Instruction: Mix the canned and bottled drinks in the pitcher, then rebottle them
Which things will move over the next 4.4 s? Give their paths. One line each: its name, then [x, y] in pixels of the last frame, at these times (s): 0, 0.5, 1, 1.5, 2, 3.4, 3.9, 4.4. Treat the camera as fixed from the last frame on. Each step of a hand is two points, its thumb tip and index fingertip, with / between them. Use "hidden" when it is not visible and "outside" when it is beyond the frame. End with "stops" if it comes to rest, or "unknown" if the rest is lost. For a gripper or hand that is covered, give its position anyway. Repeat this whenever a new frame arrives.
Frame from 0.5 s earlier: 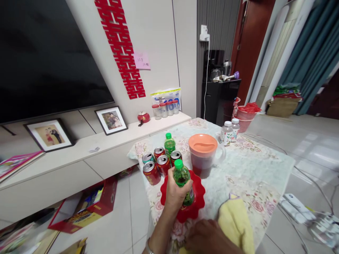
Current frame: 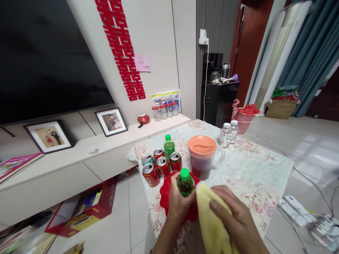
green plastic bottle with green cap: [185, 184] [179, 182] [184, 187] [181, 186] [182, 186] [179, 188] [176, 184] [182, 186]
yellow cloth: [213, 222] [189, 201] [198, 206] [192, 199] [194, 201] [189, 199] [182, 197] [190, 201]
left hand: [195, 188]/[183, 175] [180, 180]/[182, 174] [190, 197]/[180, 174] [186, 192]/[174, 176] [188, 194]/[172, 175] [183, 192]/[175, 177] [179, 187]/[176, 178] [179, 201]/[175, 179]
right hand: [208, 202]/[202, 197] [191, 177]/[183, 172] [191, 182]/[191, 192] [193, 178]/[185, 173] [189, 182]/[183, 188] [186, 189]/[182, 189] [189, 185]/[184, 173] [189, 187]/[184, 189]

